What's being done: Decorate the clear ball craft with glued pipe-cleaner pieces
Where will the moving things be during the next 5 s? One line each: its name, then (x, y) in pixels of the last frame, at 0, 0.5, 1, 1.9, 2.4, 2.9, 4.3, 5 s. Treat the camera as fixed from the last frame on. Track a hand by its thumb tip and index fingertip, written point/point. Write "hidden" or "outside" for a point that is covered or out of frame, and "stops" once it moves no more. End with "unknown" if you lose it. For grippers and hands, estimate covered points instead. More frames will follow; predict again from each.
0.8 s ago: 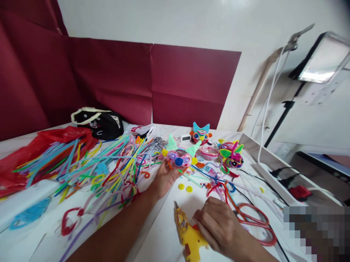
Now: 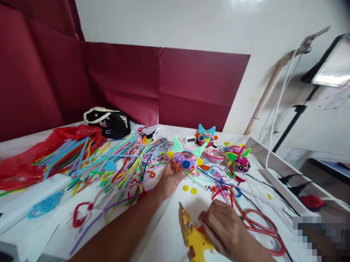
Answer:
left hand: (186, 173)/(180, 159) (186, 172)/(180, 159) (186, 171)/(181, 158) (183, 167)/(180, 159) (177, 162)/(178, 159) (179, 165)/(179, 160) (179, 164)/(178, 158) (178, 162)/(178, 158)

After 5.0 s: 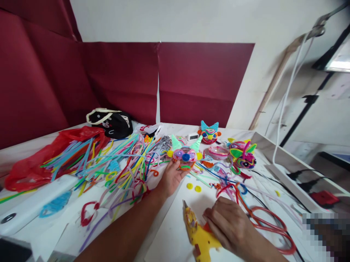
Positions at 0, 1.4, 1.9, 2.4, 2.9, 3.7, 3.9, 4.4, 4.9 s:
left hand: (180, 160)/(181, 156) (182, 163)/(179, 153) (183, 165)/(178, 153) (184, 167)/(179, 157) (185, 167)/(179, 155) (184, 167)/(179, 157) (183, 165)/(179, 157) (180, 162)/(176, 151) (179, 161)/(176, 153)

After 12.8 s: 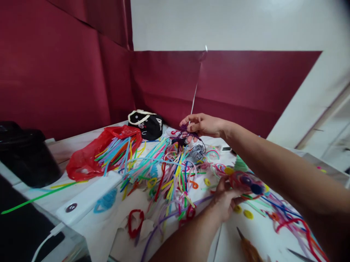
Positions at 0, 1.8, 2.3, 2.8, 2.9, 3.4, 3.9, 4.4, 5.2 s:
pipe-cleaner ball craft with mint green ears: (247, 184) hidden (238, 171) (253, 181) (255, 183) (266, 191) (258, 188) (241, 177) (234, 173)
purple tassel: (184, 134) (271, 217) (266, 218) (268, 221) (269, 221) (269, 222) (270, 216) (269, 217) (272, 220)
right hand: (188, 132)/(182, 126) (307, 225)/(284, 210) (298, 229)/(277, 213) (291, 219)/(284, 209) (290, 218)/(284, 207) (286, 217)/(277, 206) (281, 219)/(275, 206) (299, 215)/(291, 207) outside

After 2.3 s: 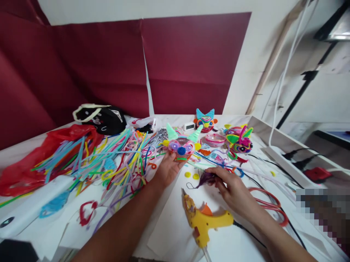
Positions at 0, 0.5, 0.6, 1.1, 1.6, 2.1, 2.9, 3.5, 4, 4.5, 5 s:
pipe-cleaner ball craft with mint green ears: (181, 148) (188, 154) (190, 155) (196, 159) (193, 158) (183, 152) (180, 150) stops
red-handled scissors: (262, 204) (262, 204) (262, 204) (262, 204) (262, 204) (262, 204) (260, 203) (252, 202) (255, 201) (273, 205) (290, 203)
left hand: (176, 153)/(177, 147) (181, 158)/(182, 153) (182, 159)/(183, 153) (187, 162)/(190, 153) (183, 158)/(187, 152) (173, 152)/(183, 148) stops
right hand: (217, 181)/(205, 174) (209, 175)/(207, 169) (209, 175)/(208, 168) (206, 175)/(205, 168) (204, 177)/(203, 168) (214, 171)/(212, 167) (256, 196)/(248, 194) (255, 206)/(243, 194) (266, 210)/(248, 193) (278, 213)/(264, 194) (297, 215)/(286, 197)

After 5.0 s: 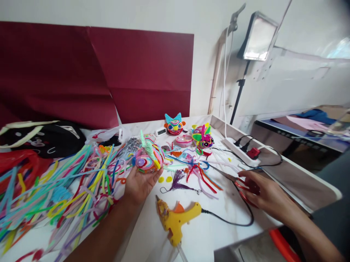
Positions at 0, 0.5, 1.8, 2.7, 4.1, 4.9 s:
pipe-cleaner ball craft with mint green ears: (149, 159) (149, 158) (149, 159) (150, 158) (150, 164) (154, 169)
yellow hot glue gun: (176, 218) (176, 218) (176, 218) (175, 220) (199, 177) (205, 179)
red-handled scissors: (238, 182) (231, 184) (227, 187) stops
left hand: (141, 162)/(152, 155) (140, 162)/(152, 155) (142, 163)/(154, 156) (139, 162)/(153, 155) (145, 166)/(156, 159) (150, 169)/(160, 168)
right hand: (244, 190)/(237, 177) (236, 189)/(232, 184) (205, 197)/(206, 200) (199, 216)/(183, 206) (197, 188)/(189, 188) (202, 189)/(193, 193)

